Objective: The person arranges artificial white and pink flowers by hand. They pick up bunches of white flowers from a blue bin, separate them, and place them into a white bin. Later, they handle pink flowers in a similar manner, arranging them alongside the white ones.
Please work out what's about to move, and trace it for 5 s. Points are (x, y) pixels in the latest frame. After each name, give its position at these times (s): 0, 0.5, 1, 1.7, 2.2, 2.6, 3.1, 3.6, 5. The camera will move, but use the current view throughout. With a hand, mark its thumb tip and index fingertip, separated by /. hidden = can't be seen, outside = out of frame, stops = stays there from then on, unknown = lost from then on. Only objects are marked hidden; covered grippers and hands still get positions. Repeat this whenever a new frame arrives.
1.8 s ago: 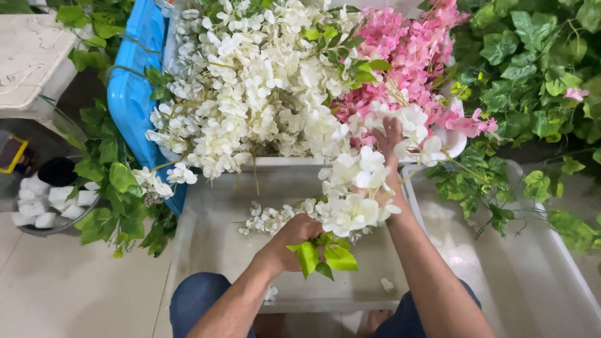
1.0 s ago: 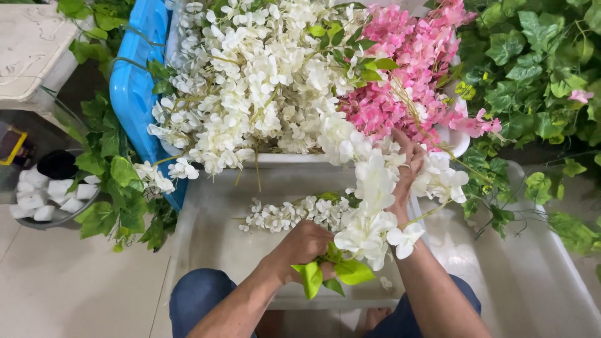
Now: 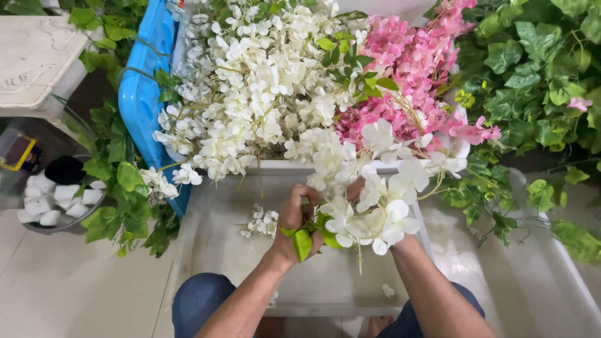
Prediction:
white wisteria stem with bright green leaves: (362, 192) (355, 201) (288, 163) (303, 174) (340, 207) (345, 201) (349, 195) (354, 207) (335, 174)
left hand: (313, 225)/(317, 203) (329, 204)/(327, 195) (290, 192)/(286, 202) (294, 187)/(301, 217) (352, 235)/(344, 216) (318, 236)/(315, 187) (303, 217)/(300, 203) (338, 269)/(337, 210) (292, 199)/(289, 216)
right hand: (350, 194)/(354, 164) (362, 204)/(363, 171) (333, 205)/(329, 173) (323, 209)/(327, 172) (348, 186)/(344, 190) (375, 195)/(368, 178) (392, 197)/(386, 176) (353, 203)/(366, 185) (402, 166)/(403, 163)

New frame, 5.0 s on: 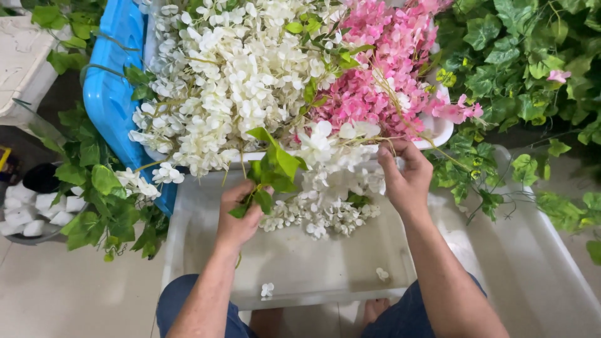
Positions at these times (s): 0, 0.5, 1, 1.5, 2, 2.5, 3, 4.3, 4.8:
white wisteria stem with bright green leaves: (315, 161) (317, 161) (317, 161) (313, 156) (306, 157) (322, 180) (331, 189) (322, 189) (325, 190)
left hand: (273, 190)/(271, 207) (263, 185)/(263, 199) (254, 176)/(265, 193) (243, 174)/(255, 183) (255, 183)/(260, 189) (267, 192)/(265, 203) (275, 208)/(272, 200) (280, 201)/(264, 213) (280, 203)/(277, 220)
right hand: (382, 148)/(382, 145) (395, 162)/(383, 144) (389, 148)/(362, 149) (378, 149)/(378, 158) (361, 181)/(359, 166) (382, 156)/(366, 158) (370, 185)/(359, 172) (348, 193)/(343, 187) (368, 172)/(362, 159)

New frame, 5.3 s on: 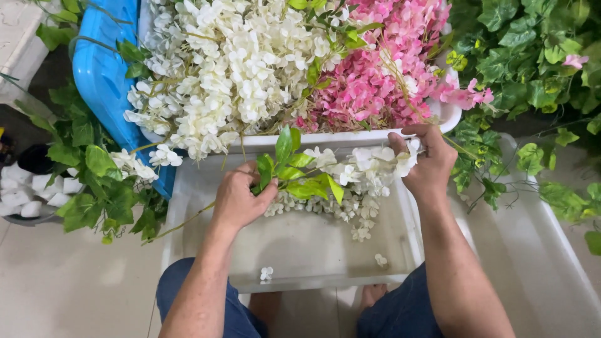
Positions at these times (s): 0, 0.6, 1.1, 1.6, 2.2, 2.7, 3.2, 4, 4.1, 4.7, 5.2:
white wisteria stem with bright green leaves: (336, 172) (321, 160) (323, 164) (327, 156) (332, 184) (333, 186) (316, 172) (298, 181) (299, 176) (282, 169) (304, 170)
left hand: (277, 182)/(269, 199) (247, 167)/(246, 180) (255, 175)/(248, 190) (252, 172)/(248, 188) (268, 198)/(252, 215) (257, 202)/(237, 216) (239, 178)/(235, 194) (243, 169)/(232, 182) (239, 165)/(228, 173) (206, 178)/(212, 168) (246, 172)/(244, 171)
right hand: (392, 135)/(405, 131) (377, 176)/(379, 161) (385, 169)/(391, 153) (389, 155)/(405, 132) (372, 155)/(363, 152) (424, 136)/(412, 124) (392, 186)/(385, 188) (356, 166)/(349, 135) (369, 154)/(368, 128) (364, 172)/(368, 155) (383, 158)/(383, 162)

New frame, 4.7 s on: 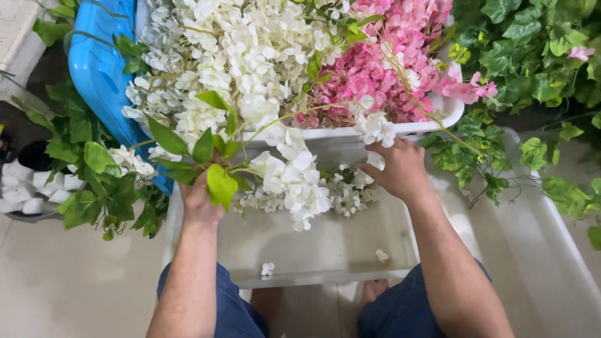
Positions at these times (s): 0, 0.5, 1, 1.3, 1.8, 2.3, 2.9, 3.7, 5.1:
white wisteria stem with bright green leaves: (282, 164) (303, 165) (325, 164) (318, 145) (332, 151) (348, 160) (303, 149) (327, 194) (316, 199)
left hand: (204, 173)/(211, 164) (245, 167)/(243, 167) (262, 169)/(257, 185) (244, 159)/(249, 164) (274, 167)/(275, 172) (317, 191)/(310, 165) (305, 179)/(305, 179) (334, 218)/(330, 229) (269, 211)/(272, 196)
right hand: (365, 167)/(369, 150) (384, 153)/(384, 157) (378, 147)/(373, 116) (364, 181)/(357, 132) (328, 194)/(327, 157) (347, 157)/(342, 155) (338, 167)/(346, 132) (366, 153)/(337, 151) (356, 210)/(355, 194)

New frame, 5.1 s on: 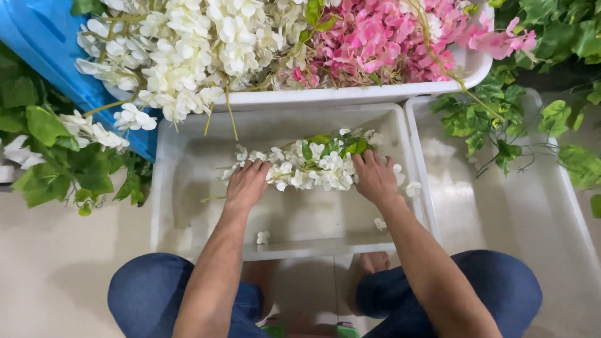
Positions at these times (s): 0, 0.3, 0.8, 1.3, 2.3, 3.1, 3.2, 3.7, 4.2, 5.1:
white wisteria stem with bright green leaves: (315, 169) (316, 173) (313, 177) (314, 175) (313, 191) stops
left hand: (264, 182)/(267, 165) (270, 185)/(274, 170) (282, 192)/(280, 168) (292, 194)/(287, 169) (265, 104)/(251, 72) (268, 91)/(256, 60) (269, 92)/(260, 67) (318, 129)/(313, 118) (256, 81)/(246, 55) (262, 83)/(260, 57)
right hand: (358, 181)/(357, 163) (350, 191)/(355, 172) (342, 195)/(346, 171) (327, 203)/(339, 167) (312, 134)/(310, 96) (312, 131)/(312, 98) (312, 131)/(313, 98) (309, 113)/(305, 75) (313, 121)/(313, 91) (310, 129)/(309, 104)

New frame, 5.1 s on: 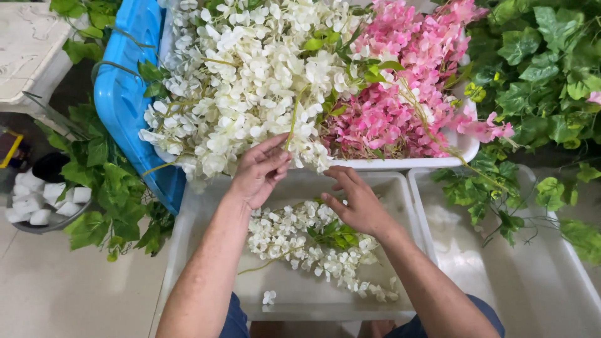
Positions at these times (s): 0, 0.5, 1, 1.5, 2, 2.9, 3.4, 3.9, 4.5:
white wisteria stem with long leafy branches: (319, 75) (318, 52) (360, 61) (432, 61) (448, 88) (387, 119) (393, 126) (394, 156) (378, 145)
left hand: (287, 156)/(287, 135) (300, 176)/(300, 148) (332, 223)/(335, 201) (327, 200)/(324, 182) (334, 198)/(336, 168) (269, 157)/(278, 164) (280, 162)/(277, 174) (268, 167)/(257, 196) (266, 159)/(256, 193)
right hand: (325, 195)/(325, 174) (330, 186)/(323, 167) (349, 179)/(341, 171) (370, 175)/(364, 172) (328, 202)/(328, 204) (446, 158)/(479, 143) (420, 204)/(417, 148) (405, 175)/(417, 152) (391, 202)/(388, 170)

